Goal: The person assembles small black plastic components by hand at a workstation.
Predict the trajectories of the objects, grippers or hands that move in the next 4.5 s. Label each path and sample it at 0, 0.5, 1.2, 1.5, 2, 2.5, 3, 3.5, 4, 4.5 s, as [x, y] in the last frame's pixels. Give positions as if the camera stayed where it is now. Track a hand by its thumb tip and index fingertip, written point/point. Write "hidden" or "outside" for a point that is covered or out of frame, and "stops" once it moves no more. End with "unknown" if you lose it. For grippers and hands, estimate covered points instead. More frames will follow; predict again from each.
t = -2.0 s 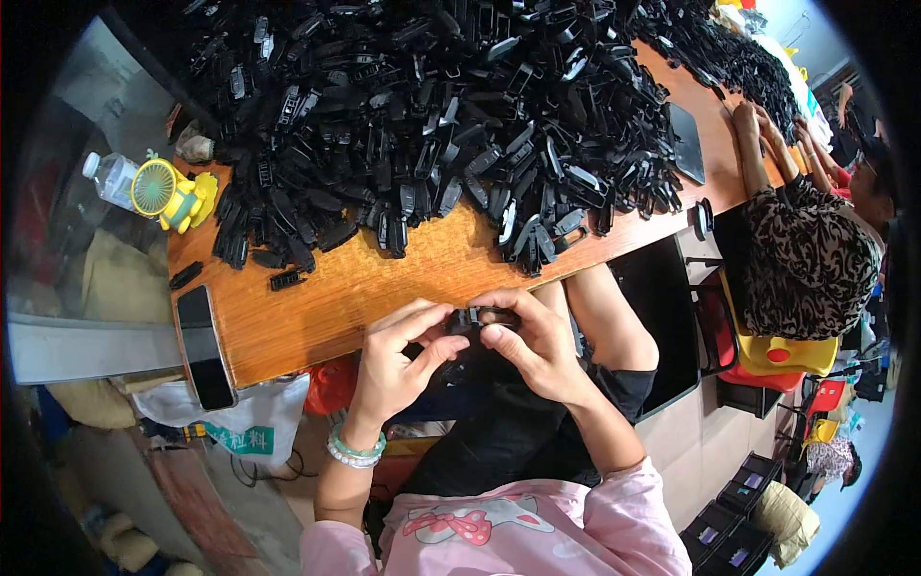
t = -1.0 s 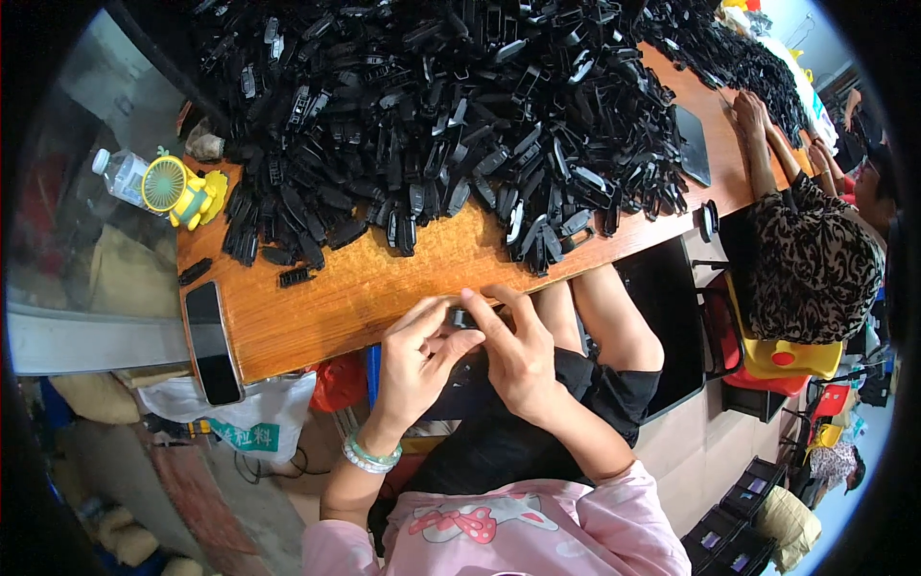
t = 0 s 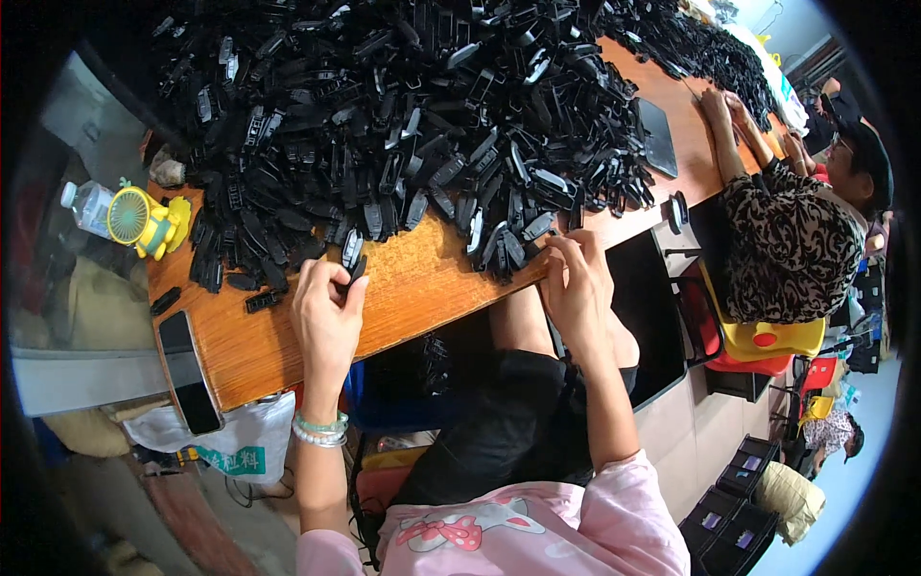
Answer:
black plastic clip lever: [353, 272] [379, 306] [430, 338] [426, 334] hidden hidden hidden hidden hidden hidden
black plastic clip frame: [544, 242] [558, 250] [445, 336] [446, 339] hidden hidden hidden hidden hidden hidden
black plastic clip lever: [353, 249] [353, 261] [353, 261] [353, 261] [353, 261] [358, 284] [389, 290] [420, 307] [416, 315] [408, 320]
black plastic clip frame: hidden hidden hidden hidden hidden [569, 209] [569, 208] [454, 292] [447, 311] [441, 321]
left hand: [362, 281]/[343, 284] [390, 313]/[383, 290] [435, 350]/[426, 326] [431, 341]/[427, 316] [370, 294]/[364, 278] [356, 292]/[364, 283] [395, 299]/[399, 289] [429, 323]/[423, 297] [423, 329]/[409, 304] [417, 327]/[412, 303]
right hand: [557, 258]/[552, 241] [547, 254]/[556, 251] [451, 351]/[441, 315] [431, 357]/[434, 309] [429, 393]/[430, 350] [563, 209]/[571, 188] [553, 207]/[559, 173] [463, 302]/[460, 280] [455, 332]/[434, 290] [432, 338]/[429, 289]

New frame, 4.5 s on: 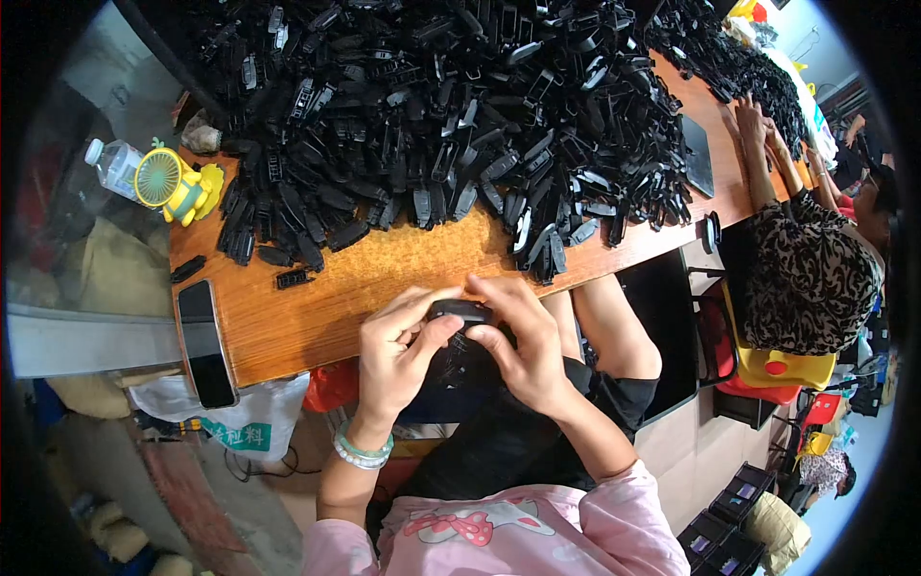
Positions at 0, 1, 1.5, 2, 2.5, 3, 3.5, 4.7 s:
black plastic clip lever: hidden [411, 250] [433, 299] [437, 301] [442, 349] hidden hidden hidden
black plastic clip frame: hidden [460, 173] [463, 299] [450, 301] [463, 351] hidden hidden hidden
black plastic clip lever: [348, 235] [348, 235] [348, 235] [348, 235] [348, 235] [357, 255] [444, 297] [474, 333]
black plastic clip frame: hidden hidden hidden hidden hidden [600, 186] [528, 257] [497, 334]
left hand: [457, 319]/[452, 294] [419, 267]/[405, 272] [437, 312]/[426, 283] [455, 314]/[442, 288] [421, 310]/[429, 297] [346, 266]/[346, 254] [446, 311]/[452, 290] [477, 348]/[476, 315]
right hand: [469, 332]/[473, 282] [457, 196]/[461, 190] [466, 318]/[446, 272] [463, 324]/[450, 277] [459, 363]/[462, 337] [598, 189]/[598, 171] [516, 273]/[516, 247] [469, 351]/[485, 318]

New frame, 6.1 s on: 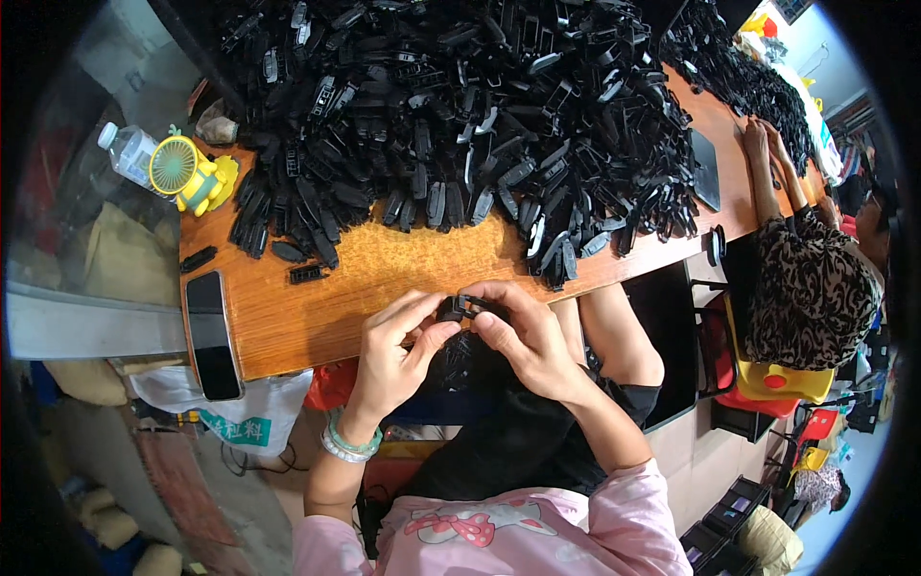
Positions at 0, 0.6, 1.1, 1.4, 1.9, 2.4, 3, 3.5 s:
black plastic clip frame: [484, 307] [458, 321] hidden hidden hidden hidden hidden hidden
black plastic clip lever: hidden hidden hidden [405, 219] [397, 246] [476, 321] [464, 325] [474, 332]
black plastic clip frame: hidden hidden hidden [618, 219] [624, 217] [504, 303] [491, 324] [500, 335]
left hand: [450, 324]/[441, 298] [461, 326]/[457, 303] [432, 225]/[414, 227] [434, 217]/[406, 224] [404, 256]/[391, 248] [478, 332]/[479, 298] [468, 340]/[460, 317] [477, 348]/[468, 323]
right hand: [475, 318]/[462, 289] [464, 338]/[461, 293] [484, 355]/[484, 341] [616, 221]/[615, 212] [621, 225]/[618, 209] [502, 320]/[489, 280] [495, 341]/[481, 305] [503, 352]/[489, 313]

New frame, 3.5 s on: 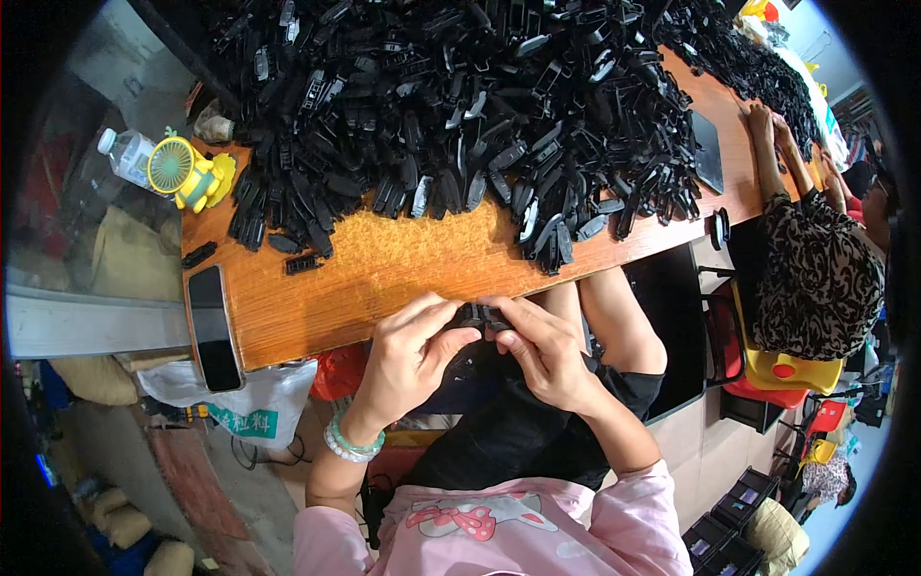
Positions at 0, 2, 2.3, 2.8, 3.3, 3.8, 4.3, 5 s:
black plastic clip lever: hidden [446, 272] [476, 294] [476, 307] [472, 319] [487, 332] hidden hidden
black plastic clip frame: hidden [631, 197] [568, 246] [509, 306] [489, 320] [511, 334] hidden hidden
left hand: [470, 334]/[460, 308] [448, 286]/[438, 259] [477, 308]/[468, 289] [482, 323]/[468, 300] [480, 330]/[460, 316] [480, 336]/[482, 308] [486, 207]/[490, 200] [476, 258]/[461, 249]
right hand: [497, 337]/[482, 297] [620, 192]/[619, 184] [582, 224]/[552, 225] [500, 326]/[493, 283] [492, 338]/[484, 296] [483, 351]/[502, 321] [580, 259]/[583, 254] [618, 213]/[628, 211]

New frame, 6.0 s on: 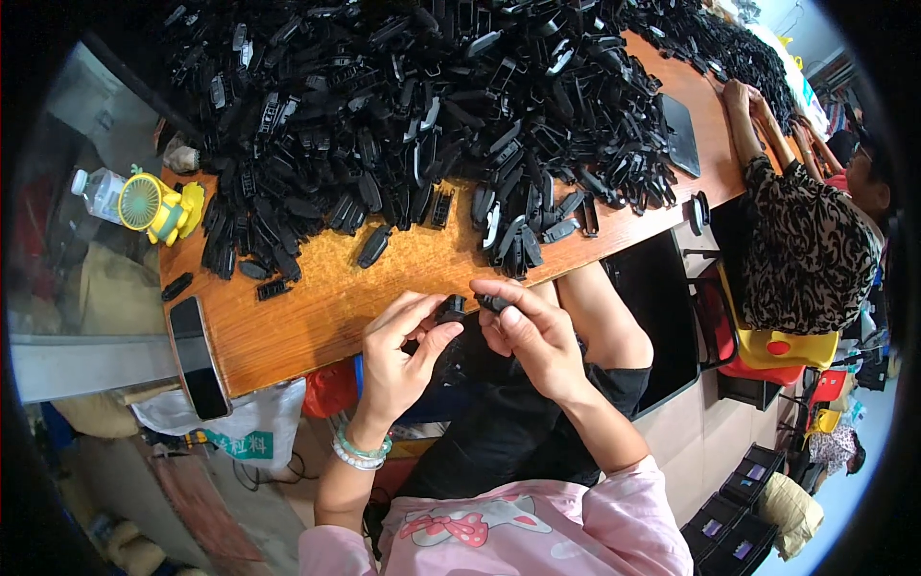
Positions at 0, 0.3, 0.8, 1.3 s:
black plastic clip frame: [492, 302] [474, 317] [470, 314] [480, 310]
right hand: [497, 320]/[477, 279] [472, 334]/[465, 290] [477, 333]/[466, 287] [481, 328]/[478, 279]

